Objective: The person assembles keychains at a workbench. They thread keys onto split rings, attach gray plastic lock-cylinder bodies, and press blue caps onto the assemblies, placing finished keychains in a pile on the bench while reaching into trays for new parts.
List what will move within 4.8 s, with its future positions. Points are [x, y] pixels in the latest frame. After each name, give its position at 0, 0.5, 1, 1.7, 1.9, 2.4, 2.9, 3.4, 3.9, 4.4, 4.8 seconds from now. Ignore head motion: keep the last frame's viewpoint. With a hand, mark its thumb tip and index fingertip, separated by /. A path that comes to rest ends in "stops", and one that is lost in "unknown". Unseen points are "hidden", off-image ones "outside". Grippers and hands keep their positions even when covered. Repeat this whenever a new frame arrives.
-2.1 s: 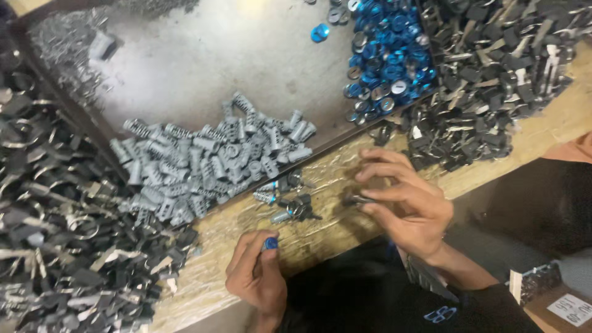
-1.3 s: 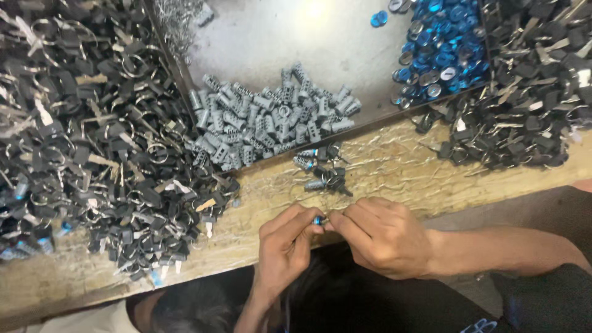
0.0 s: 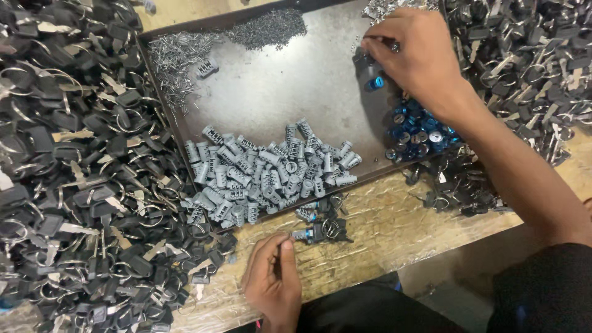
small metal lock shutter: hidden hidden hidden [301, 247] [334, 253] [340, 261] [319, 248] [313, 250] [307, 251] [317, 263] [307, 256]
left hand: [286, 244]/[283, 236] [296, 237]/[297, 225] [317, 246]/[321, 241] [297, 247]/[302, 245] [325, 258]/[328, 258] [331, 264]/[336, 264] [312, 256]/[311, 253] [293, 239]/[293, 242] [298, 249]/[308, 247] [309, 261]/[318, 257] [310, 259]/[315, 254]
right hand: [364, 43]/[366, 38] [355, 95]/[352, 95] [323, 178]/[315, 173] [342, 223]/[338, 220] [349, 262]/[343, 256] [353, 259]/[345, 256] [333, 244]/[327, 237] [217, 91]/[214, 83] [312, 257]/[317, 251] [329, 268]/[335, 264] [324, 269]/[313, 259]

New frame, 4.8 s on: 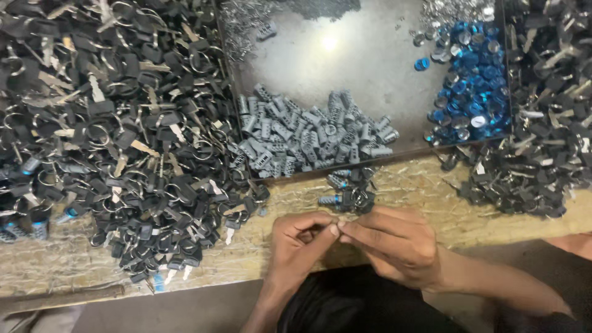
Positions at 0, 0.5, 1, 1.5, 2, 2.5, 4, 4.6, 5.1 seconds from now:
gray lock cylinder: [265, 31] [315, 127] [363, 220] [368, 238] [363, 236] [360, 236] [323, 222] [328, 223] [372, 260]
blue cap: [420, 66] [420, 66] [420, 66] [420, 66] [420, 66] [420, 66] [427, 66] [411, 87] [383, 257]
small metal lock shutter: [337, 223] [343, 227] [350, 231] [358, 235] [355, 234] hidden hidden hidden hidden
left hand: [338, 229]/[344, 225] [331, 215]/[332, 219] [342, 225]/[352, 231] [350, 234]/[355, 242] [353, 237]/[347, 240] [351, 235]/[344, 238] [324, 224]/[321, 216] [328, 227]/[324, 216] [382, 264]/[373, 255]
right hand: [353, 236]/[344, 221] [294, 56]/[272, 35] [371, 225]/[371, 209] [378, 240]/[368, 225] [381, 241]/[368, 227] [370, 250]/[365, 229] [427, 70]/[435, 59] [427, 107]/[419, 84] [386, 266]/[389, 248]

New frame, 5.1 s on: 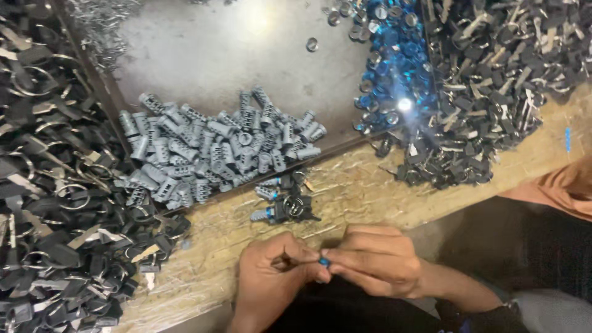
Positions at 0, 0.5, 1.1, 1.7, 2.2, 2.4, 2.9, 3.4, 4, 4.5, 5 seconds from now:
gray lock cylinder: [316, 264] [317, 258] [304, 243] [300, 254] [295, 231] [297, 231] [301, 231] [296, 231] [302, 227] [297, 232] [303, 227]
blue cap: [325, 262] [326, 256] [309, 239] [305, 254] [301, 231] [302, 231] [303, 230] [300, 231] [308, 227] [307, 231] [313, 226]
black-headed keys on a ring: hidden hidden [353, 243] [324, 256] [311, 231] [311, 231] [312, 231] [313, 231] [324, 226] [325, 230] [359, 227]
left hand: [328, 264]/[317, 257] [323, 247]/[324, 240] [310, 240]/[312, 232] [306, 257]/[306, 243] [294, 232]/[299, 218] [307, 230]/[310, 223] [303, 231]/[304, 218] [295, 233]/[297, 220] [296, 235]/[305, 215] [306, 242]/[307, 221] [312, 230]/[312, 216]
right hand: [332, 266]/[330, 250] [336, 269]/[337, 253] [358, 217]/[352, 241] [332, 256]/[348, 262] [311, 225]/[322, 230] [313, 218]/[329, 224] [315, 221]/[319, 227] [320, 234]/[326, 229] [334, 229]/[328, 221] [332, 235]/[325, 222] [367, 230]/[362, 219]

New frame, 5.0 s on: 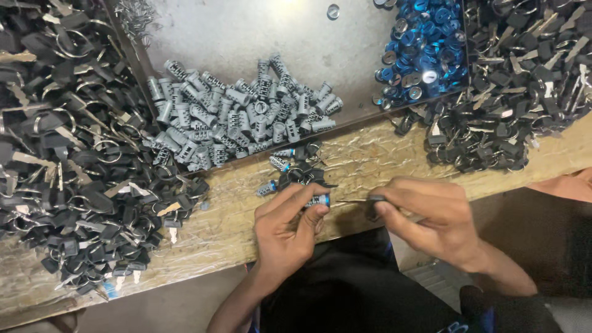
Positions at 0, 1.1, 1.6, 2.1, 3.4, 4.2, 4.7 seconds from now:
gray lock cylinder: [317, 201] [334, 208] [338, 213] [338, 212] hidden hidden [334, 211]
blue cap: [327, 200] [367, 180] stops
black-headed keys on a ring: [372, 203] [395, 158] stops
left hand: [325, 204]/[327, 191] [329, 208]/[342, 199] [347, 217]/[344, 199] [346, 215]/[345, 199] [317, 221]/[318, 221] [300, 219]/[309, 223] [304, 225]/[313, 229]
right hand: [381, 208]/[376, 196] [365, 193]/[370, 172] [355, 216]/[355, 203] [349, 214]/[352, 208] [420, 216]/[416, 213] [376, 246]/[359, 229] [339, 221]/[346, 210]

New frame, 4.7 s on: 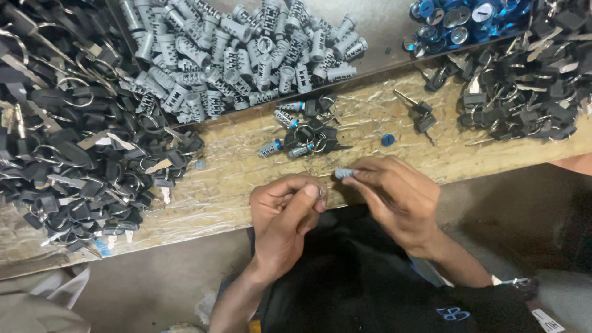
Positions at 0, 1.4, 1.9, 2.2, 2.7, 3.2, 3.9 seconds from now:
gray lock cylinder: [344, 174] [335, 194] [317, 185] [314, 180] [352, 202] [335, 197] [309, 188]
blue cap: [388, 140] [388, 140] [390, 144] [386, 145] [357, 199] [341, 196] [316, 191]
black-headed keys on a ring: [421, 115] [421, 115] [421, 115] [421, 115] [421, 115] [421, 115] [383, 181]
left hand: [310, 188]/[319, 193] [341, 206]/[326, 190] [308, 191]/[310, 182] [310, 187]/[311, 176] [345, 206]/[343, 197] [368, 226]/[372, 214] [319, 195]/[324, 185]
right hand: [350, 185]/[359, 174] [345, 202]/[340, 189] [396, 161]/[401, 140] [400, 158]/[410, 134] [362, 204]/[366, 191] [351, 233]/[359, 221] [383, 178]/[372, 174]

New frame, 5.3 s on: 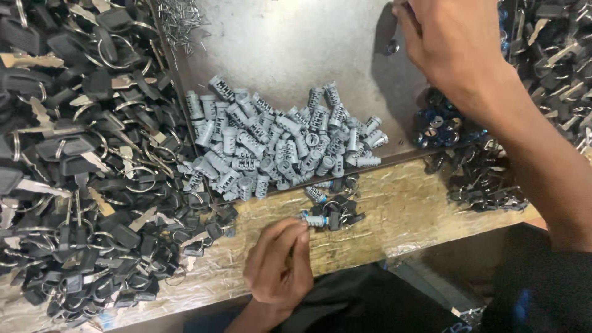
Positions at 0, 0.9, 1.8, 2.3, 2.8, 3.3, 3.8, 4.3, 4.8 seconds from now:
small metal lock shutter: hidden hidden [347, 251] [321, 234] [308, 223] [310, 224] [336, 251] [322, 239] hidden
left hand: [304, 229]/[300, 220] [274, 228]/[277, 222] [338, 250]/[341, 252] [314, 233]/[315, 234] [304, 223]/[301, 222] [310, 226]/[312, 228] [323, 248]/[331, 245] [319, 243]/[323, 238] [295, 225]/[294, 223]
right hand: [399, 26]/[403, 23] [345, 16]/outside [362, 249]/[353, 247] [353, 194]/[346, 184] [254, 54]/[233, 38] [325, 217]/[329, 204] [343, 250]/[358, 253] [341, 253]/[332, 242] [210, 83]/[207, 58]

